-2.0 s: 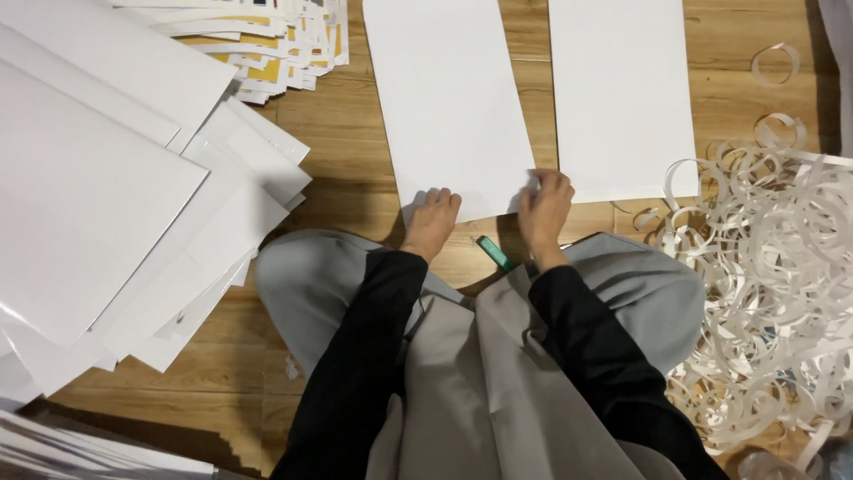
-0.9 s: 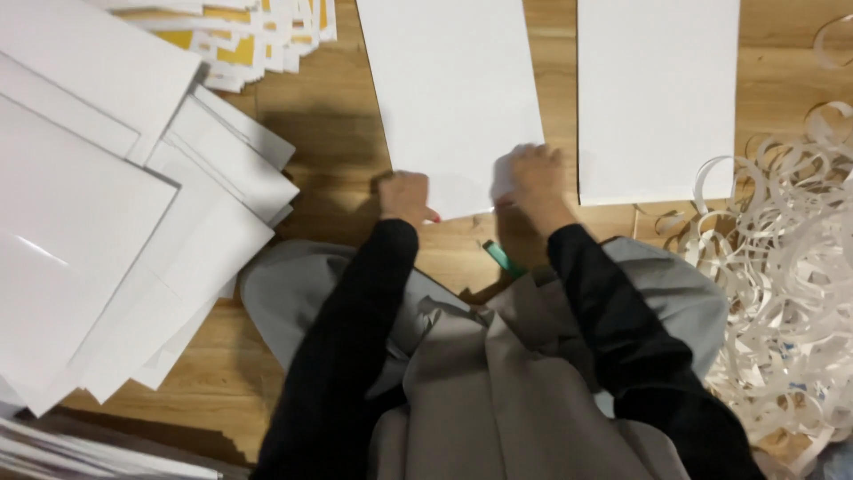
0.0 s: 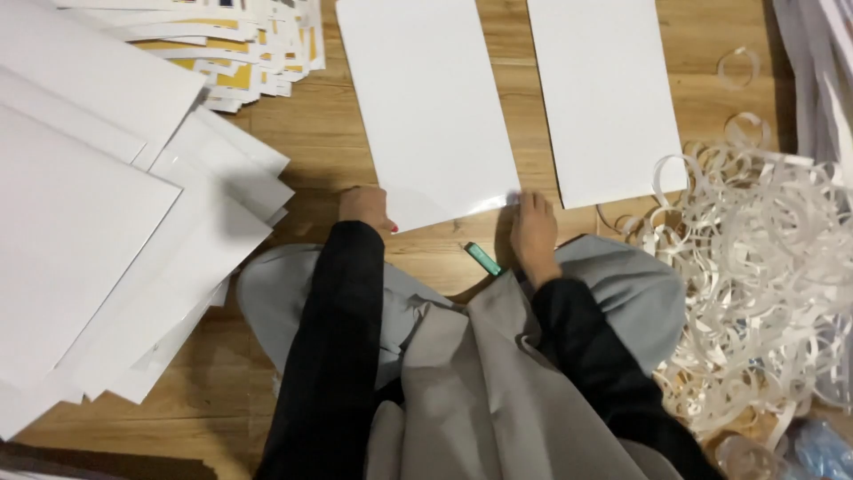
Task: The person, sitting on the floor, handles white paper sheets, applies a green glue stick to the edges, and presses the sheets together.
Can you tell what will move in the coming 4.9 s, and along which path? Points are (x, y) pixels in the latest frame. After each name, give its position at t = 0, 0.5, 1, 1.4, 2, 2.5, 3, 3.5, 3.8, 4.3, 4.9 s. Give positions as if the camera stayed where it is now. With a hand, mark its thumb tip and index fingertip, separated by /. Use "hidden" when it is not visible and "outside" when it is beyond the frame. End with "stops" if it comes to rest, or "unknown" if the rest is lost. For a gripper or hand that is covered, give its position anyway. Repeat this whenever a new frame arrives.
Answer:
white folded paper sheet: (426, 100) (440, 105) (441, 108) (439, 111) (433, 103) (428, 107) (433, 107) (432, 106) (427, 100) (434, 116) (433, 112)
green glue stick: (482, 259) (478, 254) (479, 264) (469, 261) (425, 234) (528, 195) (516, 202) (435, 227) (534, 195) (541, 242) (563, 244)
left hand: (396, 228)/(385, 209) (415, 227)/(406, 217) (417, 237)/(409, 232) (415, 240)/(402, 239) (413, 230)/(400, 231) (412, 234)/(398, 233) (411, 234)/(397, 232) (410, 229)/(398, 230) (411, 231)/(399, 230) (415, 232)/(400, 234) (432, 200)/(414, 197)
right hand: (514, 218)/(523, 202) (468, 272)/(478, 250) (466, 277)/(487, 268) (462, 272)/(478, 267) (425, 245)/(435, 236) (518, 195)/(533, 207) (502, 202)/(518, 207) (432, 232)/(443, 226) (523, 195)/(537, 199) (534, 230)/(549, 247) (482, 238)/(492, 205)

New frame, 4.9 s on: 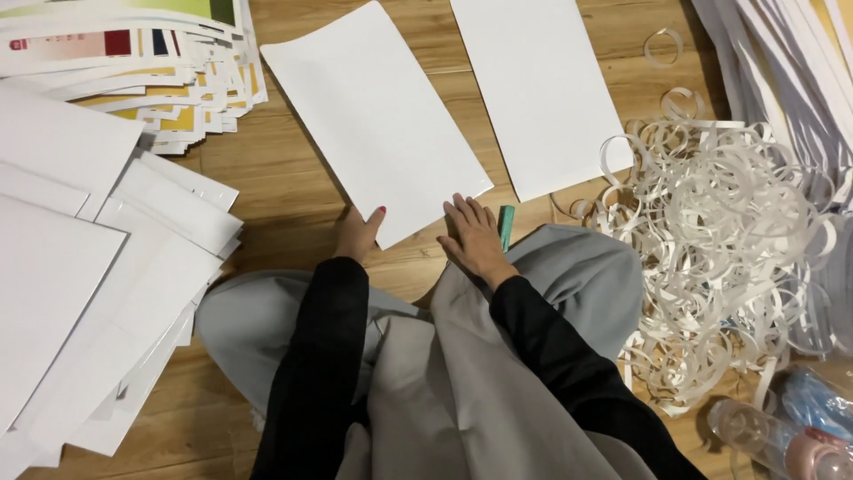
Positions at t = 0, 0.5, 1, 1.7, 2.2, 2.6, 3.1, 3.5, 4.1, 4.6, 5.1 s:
white folded paper sheet: (376, 123) (142, 71) outside (6, 244) stops
white folded paper sheet: (538, 77) (536, 72) (534, 66) (357, 120) (348, 134) (364, 131) (371, 121) stops
left hand: (385, 207)/(370, 207) (144, 213)/(92, 198) (16, 335)/outside (331, 229)/(289, 184) (372, 237)/(360, 196) (376, 236)/(365, 192) (369, 229)/(360, 190) (355, 215)/(353, 185) (367, 231)/(353, 183) stops
right hand: (440, 236)/(446, 203) (539, 186)/(553, 187) (546, 161)/(547, 167) (423, 219)/(424, 218) (503, 212)/(508, 192) (544, 186)/(565, 164) (379, 261)/(368, 245) (383, 258)/(371, 246) (383, 273)/(363, 256) (378, 261)/(368, 253) (377, 262)/(372, 251)

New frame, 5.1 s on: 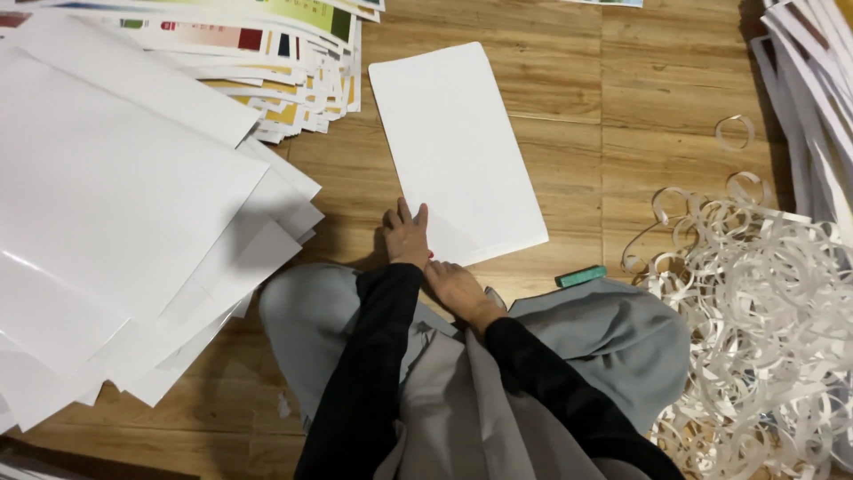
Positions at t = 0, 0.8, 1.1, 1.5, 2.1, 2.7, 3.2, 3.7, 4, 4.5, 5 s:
white folded paper sheet: (456, 153) (481, 164) (499, 173) (493, 164) (492, 155) (484, 160) (486, 160) (483, 159) (482, 154) stops
left hand: (427, 253)/(423, 207) (431, 255)/(437, 221) (472, 294)/(463, 237) (452, 275)/(459, 256) (467, 269)/(461, 261) (466, 263)/(459, 247) (426, 262)/(422, 234) (421, 266)/(418, 240) (423, 254)/(423, 232) (486, 301)/(486, 247) (480, 297)/(454, 249)
right hand: (430, 282)/(427, 270) (577, 237)/(586, 225) (547, 246)/(551, 245) (539, 241)/(556, 221) (490, 270)/(500, 260) (508, 247)/(507, 243) (544, 257)/(554, 243) (553, 265)/(557, 244) (553, 265)/(556, 245) (490, 269)/(491, 243) (484, 285)/(521, 249)

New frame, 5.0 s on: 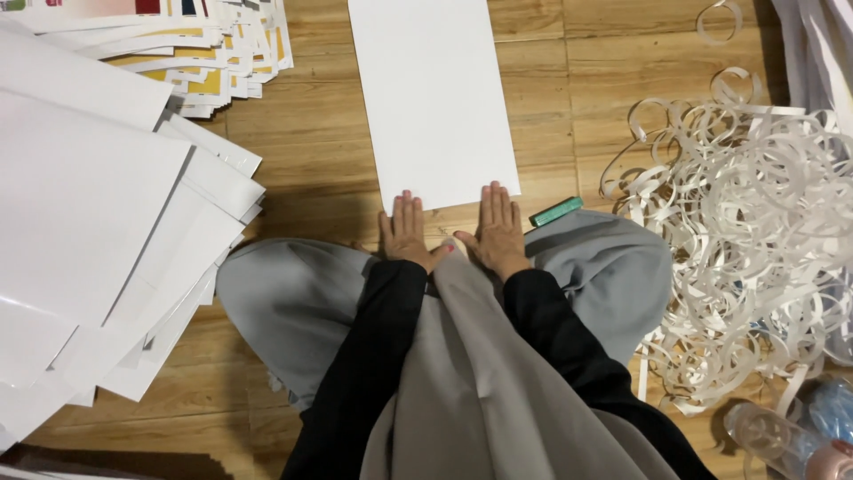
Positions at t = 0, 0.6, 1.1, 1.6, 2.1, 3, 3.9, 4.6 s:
white folded paper sheet: (431, 87) (432, 93) (440, 90) (447, 86) (445, 91) (441, 91) outside outside
green glue stick: (556, 212) (548, 219) (541, 192) (419, 209) (554, 174) (566, 179) stops
left hand: (450, 246)/(416, 199) (427, 237)/(382, 203) (427, 230)/(399, 205) (416, 215)/(367, 177) (421, 220)/(364, 164) (421, 191)/(409, 190) (18, 307)/outside (239, 252)/(135, 244)
right hand: (451, 232)/(486, 189) (556, 205)/(543, 184) (544, 200)/(547, 186) (434, 217)/(430, 201) (550, 181)/(560, 175) (537, 187)/(527, 176) (518, 196)/(525, 166) (515, 205)/(520, 187)

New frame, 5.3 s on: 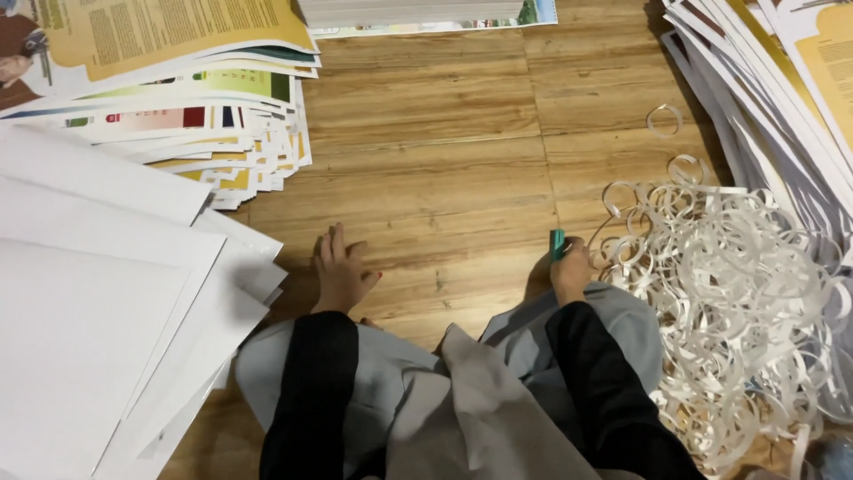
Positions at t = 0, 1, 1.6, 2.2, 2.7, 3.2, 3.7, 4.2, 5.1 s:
green glue stick: (557, 247) (604, 239) (762, 379) (661, 393) hidden hidden hidden hidden hidden
left hand: (374, 276)/(362, 244) (370, 284)/(363, 259) (374, 298)/(358, 298) (373, 315)/(368, 312) (382, 314)/(380, 309) (386, 308)/(387, 307) (388, 299)/(385, 301) (403, 309)/(394, 306) (402, 308)/(392, 306)
right hand: (565, 257)/(569, 240) (599, 246)/(616, 238) (741, 364)/(727, 353) (651, 395)/(658, 390) (652, 386)/(657, 375) (454, 305)/(440, 301) (419, 334)/(410, 304) stops

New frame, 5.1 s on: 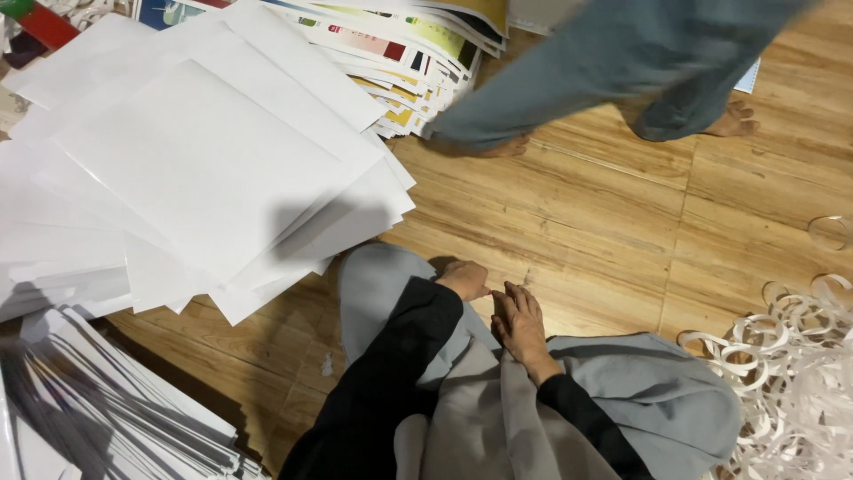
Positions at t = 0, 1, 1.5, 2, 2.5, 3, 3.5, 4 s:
left hand: (488, 290)/(478, 285) (495, 324)/(489, 318) (501, 280)/(511, 287) (49, 110)/(75, 71) (127, 213)/(157, 178) (127, 218)/(159, 176) (130, 214)/(167, 167) (290, 164)/(266, 142)
right hand: (494, 320)/(494, 293) (491, 314)/(488, 319) (497, 305)/(489, 320) (495, 308)/(490, 309) (503, 305)/(496, 304) stops

